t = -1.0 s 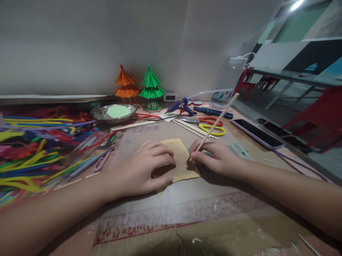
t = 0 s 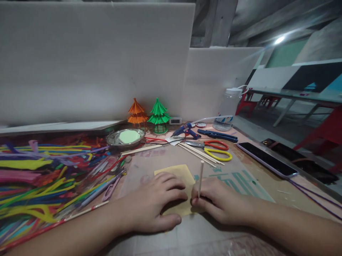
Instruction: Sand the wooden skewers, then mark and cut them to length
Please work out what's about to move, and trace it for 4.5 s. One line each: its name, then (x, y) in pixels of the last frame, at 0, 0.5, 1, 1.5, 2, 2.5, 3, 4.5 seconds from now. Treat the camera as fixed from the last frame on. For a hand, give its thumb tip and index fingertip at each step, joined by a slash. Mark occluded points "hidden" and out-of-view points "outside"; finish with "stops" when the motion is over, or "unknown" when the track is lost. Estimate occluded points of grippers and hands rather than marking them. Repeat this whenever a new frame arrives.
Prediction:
wooden skewer: (200, 183) (210, 170) (208, 172) (208, 175) (201, 167) (198, 168) (202, 170) (205, 166)
left hand: (180, 226)/(189, 203) (181, 222)/(188, 200) (180, 219)/(193, 201) (180, 220)/(193, 200) (181, 219)/(192, 200) (180, 219)/(191, 200) (180, 219)/(191, 201) (182, 195)/(185, 194)
right hand: (192, 200)/(196, 207) (196, 192)/(195, 202) (195, 194)/(197, 202) (194, 195)/(196, 204) (192, 190)/(194, 199) (192, 192)/(195, 202) (191, 194)/(194, 203) (195, 172)/(197, 175)

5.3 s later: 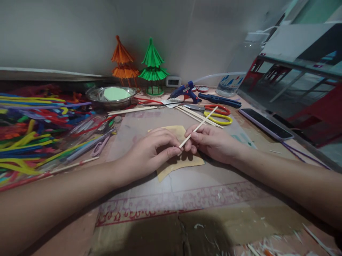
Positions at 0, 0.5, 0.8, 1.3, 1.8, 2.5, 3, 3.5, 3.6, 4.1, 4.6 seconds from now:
wooden skewer: (198, 127) (199, 125) (206, 116) (205, 116) (203, 115) (196, 116) (195, 116) (197, 122) (195, 118) (194, 122) (194, 127)
yellow sandpaper sheet: (176, 151) (176, 151) (176, 151) (181, 167) stops
left hand: (181, 150)/(181, 156) (180, 151)/(181, 156) (172, 148)/(176, 142) (179, 172)/(187, 153) (178, 170)/(186, 154) stops
right hand: (189, 135)/(187, 138) (190, 136)/(187, 139) (195, 129)/(195, 133) (189, 134)/(189, 139) (190, 134)/(190, 139) (190, 134)/(188, 140) (189, 134)/(188, 139) (187, 135)/(186, 142) stops

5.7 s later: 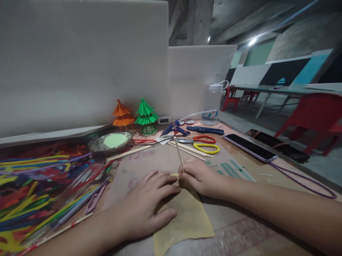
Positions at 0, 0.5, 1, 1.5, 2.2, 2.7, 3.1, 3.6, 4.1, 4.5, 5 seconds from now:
wooden skewer: (181, 159) (195, 142) (184, 146) hidden hidden hidden hidden hidden hidden hidden hidden
wooden skewer: hidden hidden hidden (135, 157) (172, 169) (176, 168) (176, 170) (164, 164) (185, 161) (200, 143) (184, 154)
left hand: (173, 213)/(183, 192) (170, 204)/(176, 186) (131, 156)/(134, 155) (127, 156)/(127, 160) (156, 174)/(160, 176) (158, 174)/(161, 177) (157, 171)/(156, 176) (154, 165)/(153, 163) (158, 172)/(160, 165) (174, 219)/(172, 188) (174, 214)/(178, 191)
right hand: (179, 173)/(180, 180) (186, 148)/(188, 158) (193, 152)/(188, 145) (190, 156)/(185, 151) (180, 169)/(170, 169) (178, 169)/(170, 169) (180, 172)/(169, 171) (179, 167)/(184, 168) (180, 179)/(184, 185) (184, 164)/(187, 167) (178, 174)/(178, 179)

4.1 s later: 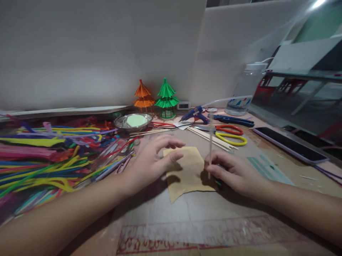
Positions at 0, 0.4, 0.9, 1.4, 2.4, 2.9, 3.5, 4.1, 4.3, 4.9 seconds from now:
wooden skewer: (211, 148) (230, 132) (208, 142) (210, 143) (206, 145) (208, 143) (203, 144) (203, 142) (206, 144) (204, 148)
yellow sandpaper sheet: (187, 171) (195, 194) stops
left hand: (183, 154)/(184, 148) (194, 199)/(191, 172) (193, 195)/(198, 176) (194, 195)/(196, 175) (193, 195)/(198, 176) (193, 194)/(196, 176) stops
right hand: (204, 165)/(207, 172) (208, 151)/(210, 155) (200, 160)/(198, 165) (200, 164)/(199, 171) (198, 166)/(199, 174) (199, 165)/(198, 172) (197, 166)/(199, 174) (198, 165)/(199, 173) (197, 166)/(198, 174) (196, 170)/(197, 178)

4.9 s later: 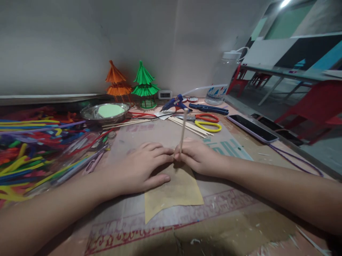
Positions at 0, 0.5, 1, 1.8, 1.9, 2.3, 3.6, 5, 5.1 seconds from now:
wooden skewer: (182, 136) (192, 128) (194, 126) (184, 117) (183, 124) (181, 129) hidden hidden hidden
wooden skewer: hidden hidden hidden hidden hidden (134, 128) (168, 160) (198, 126) (194, 129)
left hand: (170, 179)/(175, 162) (170, 178)/(175, 163) (171, 179)/(175, 163) (147, 137)/(149, 137) (138, 130)/(141, 129) (132, 131)/(130, 128) (162, 155)/(166, 167) (170, 174)/(179, 160) (170, 173)/(180, 161)
right hand: (174, 158)/(176, 165) (182, 133)/(184, 142) (188, 131)/(189, 136) (190, 132)/(199, 137) (192, 131)/(196, 133) (190, 136)/(188, 135) (191, 138)/(183, 138) (181, 147)/(182, 150) (180, 148)/(181, 151)

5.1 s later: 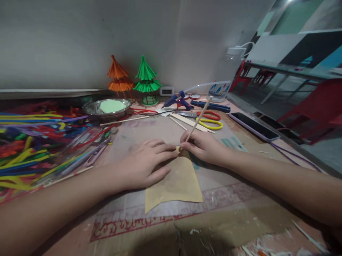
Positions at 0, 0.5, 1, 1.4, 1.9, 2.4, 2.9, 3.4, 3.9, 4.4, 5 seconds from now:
wooden skewer: (195, 125) (189, 126) (192, 124) (185, 121) (190, 127) (191, 129) (184, 128) (183, 127) (203, 114) (187, 134) (187, 134)
left hand: (171, 168)/(180, 157) (171, 168)/(180, 158) (171, 169)/(178, 158) (171, 169)/(178, 157) (171, 169)/(177, 158) (171, 169)/(177, 158) (171, 169)/(178, 158) (171, 169)/(178, 158) (171, 169)/(179, 157) (175, 156)/(175, 161) (177, 158)/(176, 161)
right hand: (181, 144)/(182, 147) (180, 145)/(180, 150) (180, 145)/(179, 151) (179, 146)/(180, 152) (179, 147)/(179, 154) (179, 148)/(178, 154) (178, 149)/(179, 156) (177, 149)/(179, 156) (186, 131)/(190, 140) (181, 142)/(181, 146) (181, 142)/(181, 149)

